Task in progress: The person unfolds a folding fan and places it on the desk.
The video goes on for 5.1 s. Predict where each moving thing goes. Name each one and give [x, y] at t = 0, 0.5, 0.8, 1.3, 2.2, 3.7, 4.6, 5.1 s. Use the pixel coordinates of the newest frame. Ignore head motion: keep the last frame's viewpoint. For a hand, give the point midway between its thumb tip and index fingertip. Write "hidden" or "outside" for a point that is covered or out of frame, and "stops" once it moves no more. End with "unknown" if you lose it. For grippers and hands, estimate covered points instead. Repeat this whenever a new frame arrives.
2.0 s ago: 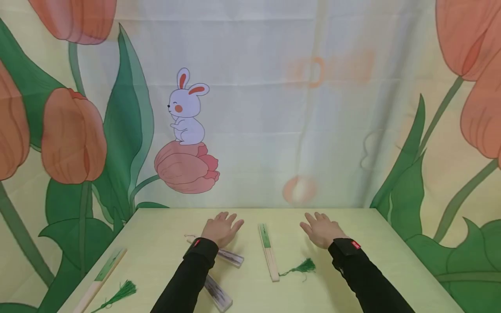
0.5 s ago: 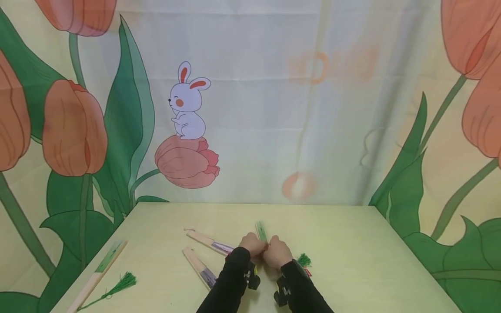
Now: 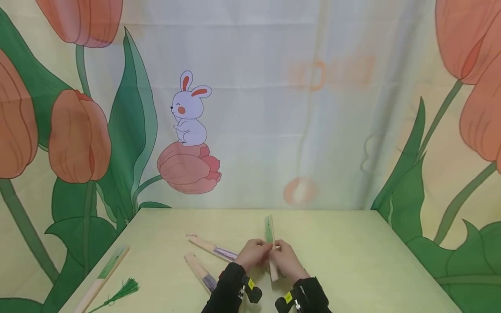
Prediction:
green folding fan with tassel: [271, 247] [267, 226] [269, 222] [268, 218] [272, 215] [273, 212] [273, 209] [274, 205]
left hand: [270, 244] [265, 223] [266, 219] [266, 216] [269, 217] [269, 216] [267, 215] [263, 215]
right hand: [268, 244] [263, 223] [266, 220] [266, 219] [271, 216] [273, 215] [277, 212] [282, 210]

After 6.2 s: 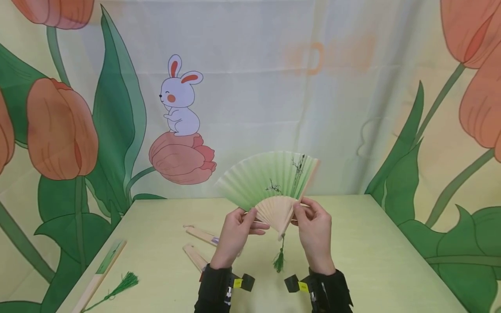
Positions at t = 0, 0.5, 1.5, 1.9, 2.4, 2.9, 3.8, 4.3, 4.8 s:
green folding fan with tassel: [273, 191] [274, 187] [275, 182] [276, 179] [275, 177] [276, 176] [275, 171] [277, 172] [283, 174]
left hand: [257, 210] [254, 209] [251, 203] [249, 203] [248, 202] [248, 201] [245, 200] [250, 200] [259, 203]
right hand: [293, 199] [297, 198] [301, 197] [302, 199] [304, 199] [305, 199] [307, 198] [294, 201] [291, 201]

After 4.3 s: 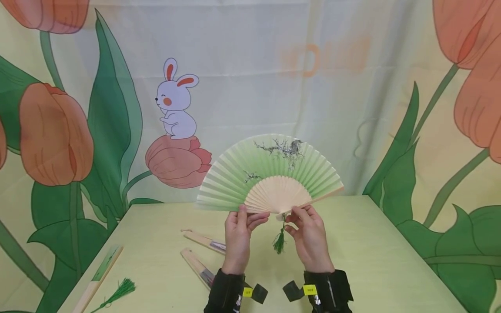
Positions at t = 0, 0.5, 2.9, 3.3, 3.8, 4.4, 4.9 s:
green folding fan with tassel: [274, 174] [280, 176] hidden [360, 228] [360, 235] stops
left hand: [248, 203] [256, 205] [370, 267] [359, 258] [319, 247] [266, 245] [237, 250]

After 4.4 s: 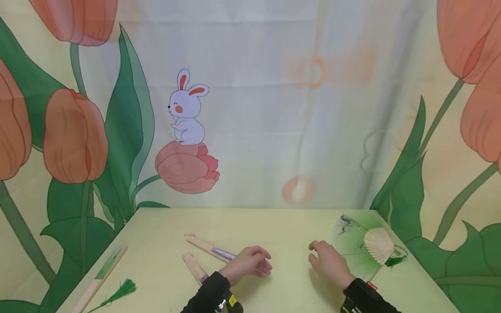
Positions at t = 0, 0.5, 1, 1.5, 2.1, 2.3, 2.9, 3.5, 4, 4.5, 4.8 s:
white floral folding fan: [200, 273] [200, 273] [200, 273] [201, 282] [202, 284] [204, 282] [209, 273] [237, 244] [269, 223] [278, 215] [278, 216]
left hand: [267, 253] [238, 257] [212, 270] [203, 274] [204, 272] [204, 271] [206, 269] [233, 248] [263, 230] [276, 222] [277, 222]
right hand: [308, 249] [267, 273] [232, 288] [215, 292] [213, 294] [215, 292] [224, 278] [249, 232] [273, 211] [274, 212] [278, 212]

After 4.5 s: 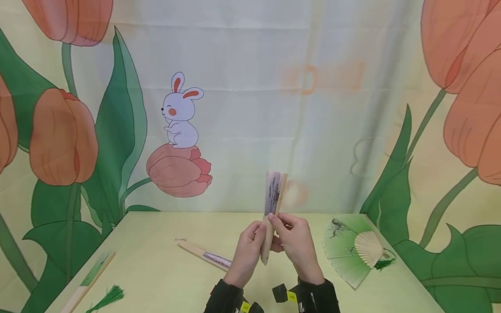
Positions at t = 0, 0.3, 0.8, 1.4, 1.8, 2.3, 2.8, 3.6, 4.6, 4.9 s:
white floral folding fan: [271, 217] [272, 217] [270, 216] [268, 210] [267, 209] [265, 204] [265, 202] [267, 192] [271, 186] [270, 188]
left hand: [269, 225] [270, 225] [265, 226] [258, 223] [254, 222] [250, 221] [249, 220] [247, 215] [251, 219] [246, 216]
right hand: [267, 214] [271, 215] [274, 213] [280, 214] [280, 215] [283, 212] [285, 212] [294, 207] [304, 208] [303, 209]

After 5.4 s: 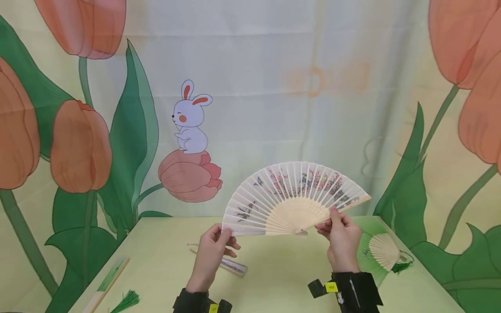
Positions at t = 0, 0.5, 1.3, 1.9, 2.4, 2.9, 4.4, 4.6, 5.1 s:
white floral folding fan: [294, 197] [291, 217] [304, 252] [304, 257] stops
left hand: [232, 226] [261, 263] [309, 295] [314, 301] outside [295, 303] [227, 261] [224, 259] [218, 260]
right hand: [326, 210] [324, 208] [325, 230] [322, 235] [325, 232] [321, 227] [232, 268] [228, 269] [228, 273]

